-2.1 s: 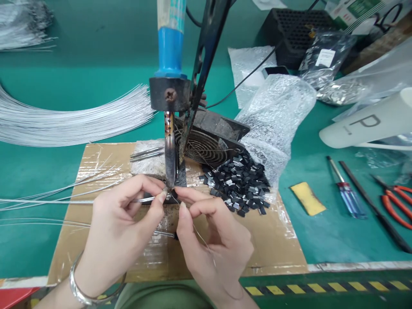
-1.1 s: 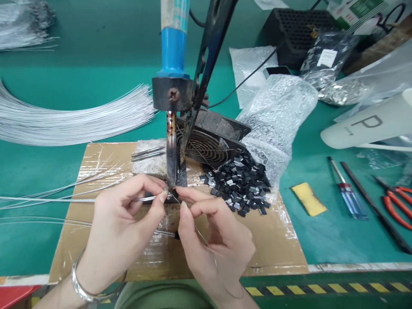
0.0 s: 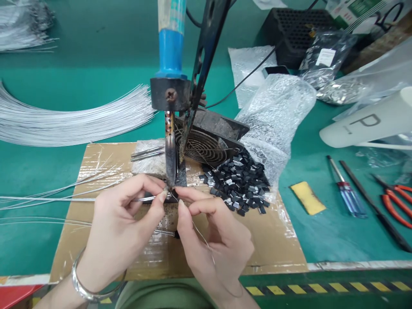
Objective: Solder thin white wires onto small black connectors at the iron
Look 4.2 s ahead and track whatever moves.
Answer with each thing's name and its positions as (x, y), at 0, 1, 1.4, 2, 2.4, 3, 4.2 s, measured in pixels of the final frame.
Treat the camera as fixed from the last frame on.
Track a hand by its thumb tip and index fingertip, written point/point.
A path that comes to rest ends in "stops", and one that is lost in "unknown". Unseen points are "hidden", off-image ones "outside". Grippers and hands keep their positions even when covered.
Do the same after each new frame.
white wires with black connector: (146, 198) (146, 199) (146, 199) (147, 211) (112, 225) (149, 253) (149, 253)
strand of solder wire: (205, 240) (206, 242) (207, 242) (208, 218) (253, 226) (242, 227) (206, 219)
small bunch of white wires: hidden hidden hidden hidden hidden (37, 200) (68, 211)
left hand: (165, 195)/(167, 202) (166, 198)/(168, 203) (166, 197)/(166, 204) (164, 207)/(165, 214) (160, 228)/(169, 231) (113, 183)/(115, 185) (149, 226)/(145, 235)
right hand: (182, 210)/(183, 217) (180, 210)/(183, 216) (181, 211)/(183, 217) (196, 207)/(198, 212) (270, 215)/(234, 216) (250, 214)/(225, 223) (212, 219)/(198, 239)

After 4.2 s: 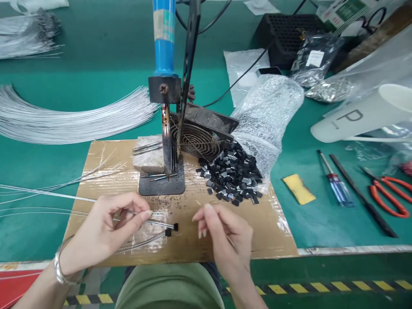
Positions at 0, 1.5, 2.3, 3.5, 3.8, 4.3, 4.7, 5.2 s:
strand of solder wire: (201, 206) (200, 236) (229, 230) (219, 225) (212, 224) (207, 226) stops
small bunch of white wires: (77, 197) (93, 208) (95, 203) (92, 205) (93, 203) (95, 201) stops
small black connector: hidden hidden (209, 183) (184, 202) (177, 203) (170, 202) stops
left hand: (149, 213)/(145, 222) (161, 221)/(165, 232) (161, 206)/(160, 213) (162, 203)/(160, 205) (164, 203)/(163, 204) (166, 204)/(167, 209) (167, 202)/(167, 211) (165, 203)/(166, 213)
right hand: (206, 205)/(194, 224) (170, 219)/(172, 237) (213, 188)/(211, 192) (186, 199)/(182, 200) (178, 201)/(176, 200) (172, 202)/(169, 203) stops

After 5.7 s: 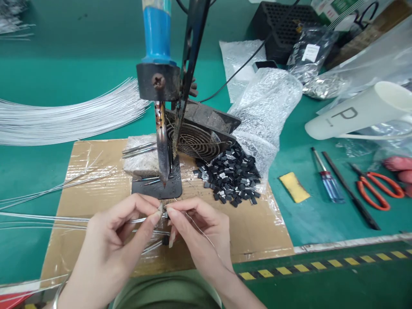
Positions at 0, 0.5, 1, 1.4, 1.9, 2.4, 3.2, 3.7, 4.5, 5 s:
strand of solder wire: (206, 237) (206, 236) (213, 240) (188, 210) (209, 248) (206, 247) (209, 243) (214, 241) (217, 242) (218, 242)
small bunch of white wires: (79, 219) (79, 219) (79, 219) (78, 215) (80, 211) (79, 209) (78, 205) (78, 203) (77, 201) (75, 200)
small black connector: (165, 209) (165, 211) (169, 209) (167, 203) (167, 198) (166, 195) (166, 192) (166, 188) stops
left hand: (161, 214)/(162, 229) (162, 213)/(162, 230) (164, 211)/(161, 223) (160, 203)/(158, 212) (162, 200)/(160, 207) (159, 196)/(160, 202) (159, 194)/(159, 201) (161, 191)/(160, 196) (159, 188)/(161, 192) (159, 187)/(160, 191)
right hand: (168, 212)/(168, 215) (169, 212)/(167, 215) (191, 206)/(171, 196) (195, 205)/(198, 229) (180, 216)/(183, 226) (178, 215)/(181, 227) (177, 210)/(181, 222) (178, 203)/(182, 216) (180, 203)/(185, 217) (181, 204)/(186, 218)

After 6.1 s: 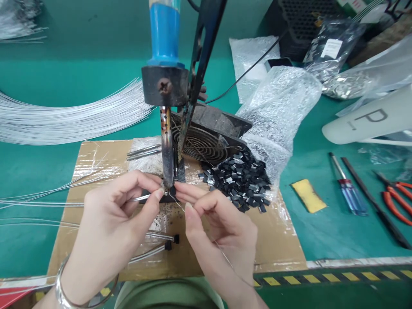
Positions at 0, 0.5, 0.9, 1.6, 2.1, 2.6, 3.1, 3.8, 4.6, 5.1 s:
strand of solder wire: (223, 254) (223, 254) (221, 253) (219, 254) (215, 251) (211, 249) stops
right hand: (184, 209)/(189, 225) (182, 210)/(188, 224) (183, 211)/(188, 224) (182, 209)/(186, 223) (182, 210)/(185, 224) (182, 211)/(183, 224) (181, 213)/(181, 223) stops

